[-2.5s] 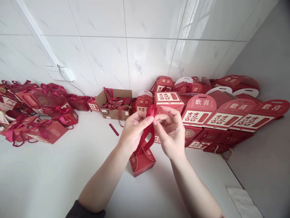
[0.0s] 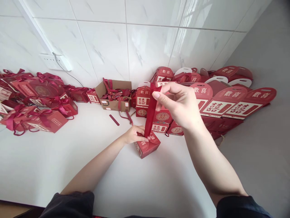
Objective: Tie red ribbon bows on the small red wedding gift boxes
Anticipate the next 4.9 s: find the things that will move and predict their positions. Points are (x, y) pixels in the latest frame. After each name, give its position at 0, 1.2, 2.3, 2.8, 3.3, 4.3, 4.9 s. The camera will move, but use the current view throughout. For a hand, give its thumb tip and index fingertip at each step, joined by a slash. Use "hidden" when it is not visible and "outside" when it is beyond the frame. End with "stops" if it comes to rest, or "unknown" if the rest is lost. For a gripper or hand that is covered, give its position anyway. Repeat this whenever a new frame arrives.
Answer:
red satin ribbon: (150, 118) (148, 131) (150, 129) (154, 127) (167, 119) (149, 131) (149, 134)
left hand: (149, 142)/(151, 138) (150, 142)/(144, 143) (152, 138)/(147, 139) (154, 140)/(151, 141) (153, 141)/(151, 141) (153, 140)/(152, 139) (151, 145)/(152, 143)
right hand: (155, 93)/(160, 99) (150, 125)/(149, 129) (151, 127)/(152, 131) (158, 120)/(158, 123) (193, 109)/(195, 101) (154, 133)/(150, 138) (153, 131)/(153, 135)

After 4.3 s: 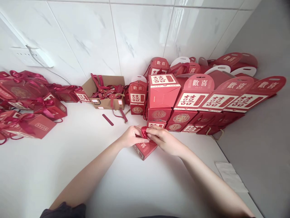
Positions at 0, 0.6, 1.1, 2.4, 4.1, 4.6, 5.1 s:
small red wedding gift box: (145, 147) (146, 148) (147, 149) (143, 151) (149, 145) (142, 153) (144, 149)
red satin ribbon: (145, 132) (144, 135) (146, 137) (146, 138) (133, 143) (130, 147) (146, 141)
left hand: (149, 142)/(149, 140) (147, 147)/(149, 145) (147, 149)/(148, 146) (146, 150)/(147, 146) (150, 139)/(148, 144) (149, 146)/(141, 144) (148, 145)/(135, 141)
right hand: (150, 135)/(145, 140) (148, 132)/(149, 136) (149, 140)/(155, 144) (152, 145)/(147, 142) (123, 160)/(115, 162) (138, 144)/(136, 142) (148, 137)/(150, 141)

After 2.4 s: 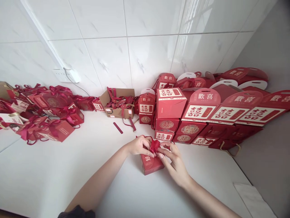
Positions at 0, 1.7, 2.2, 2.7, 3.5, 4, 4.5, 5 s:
small red wedding gift box: (152, 160) (158, 154) (151, 161) (153, 157) (151, 157) (150, 156) (151, 157) (150, 155)
red satin ribbon: (155, 147) (143, 150) (139, 154) (155, 149) (154, 149) (150, 151) (157, 155) (156, 156)
left hand: (154, 159)/(156, 155) (159, 147)/(157, 152) (158, 154)/(149, 152) (157, 153)/(144, 148) (154, 155)/(150, 154) (152, 152)/(152, 153) (149, 150)/(150, 152) (148, 148)/(150, 151)
right hand: (160, 154)/(155, 151) (132, 166)/(126, 167) (147, 151)/(145, 149) (156, 146)/(158, 150) (156, 145)/(156, 148) (158, 158)/(156, 162) (155, 147)/(152, 147) (154, 148)/(150, 149)

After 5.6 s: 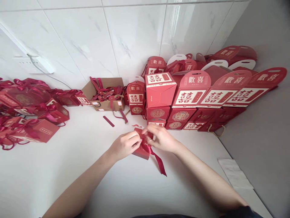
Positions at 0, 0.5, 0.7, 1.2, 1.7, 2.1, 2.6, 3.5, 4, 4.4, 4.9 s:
red satin ribbon: (147, 146) (146, 146) (146, 146) (146, 145) (145, 146) (147, 147) (145, 144) (149, 140) (150, 144) (144, 144) (142, 144)
left hand: (138, 141)/(140, 144) (139, 141)/(139, 144) (139, 140)/(139, 145) (139, 140)/(139, 145) (139, 139)/(138, 145) (138, 139)/(138, 145) (138, 140)/(137, 144) (138, 142)/(139, 146) (140, 146)/(140, 149) (141, 143)/(139, 141) (137, 145)/(129, 150)
right hand: (149, 138)/(143, 135) (148, 137)/(144, 136) (149, 137)/(144, 137) (149, 138)/(143, 137) (147, 140)/(141, 138) (144, 134)/(143, 130) (146, 140)/(143, 129) (149, 132)/(148, 138) (147, 138)/(148, 147) (148, 143)/(151, 146) (148, 141)/(152, 145)

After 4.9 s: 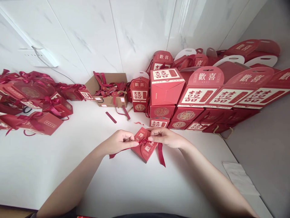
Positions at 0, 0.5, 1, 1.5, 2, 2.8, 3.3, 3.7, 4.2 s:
left hand: (139, 143)/(131, 147) (133, 139)/(124, 144) (136, 147)/(129, 152) (135, 144)/(129, 149) (123, 153)/(123, 153) (142, 139)/(144, 138) (143, 145)/(145, 140) (144, 140)/(145, 140) (138, 145)/(142, 131)
right hand: (150, 139)/(154, 144) (153, 139)/(162, 141) (151, 139)/(158, 143) (150, 138)/(158, 143) (151, 139)/(159, 143) (156, 139)/(158, 144) (145, 141)/(139, 137) (144, 139)/(141, 135) (149, 132)/(151, 137)

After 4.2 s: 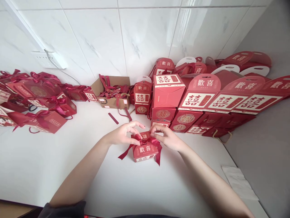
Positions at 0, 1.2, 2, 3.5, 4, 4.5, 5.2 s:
left hand: (140, 145)/(144, 132) (138, 145)/(133, 152) (139, 124)/(138, 123) (139, 140)/(136, 133) (138, 147)/(128, 150) (141, 141)/(135, 145) (137, 145)/(136, 146)
right hand: (151, 133)/(152, 137) (153, 143)/(153, 140) (158, 145)/(156, 145) outside unknown

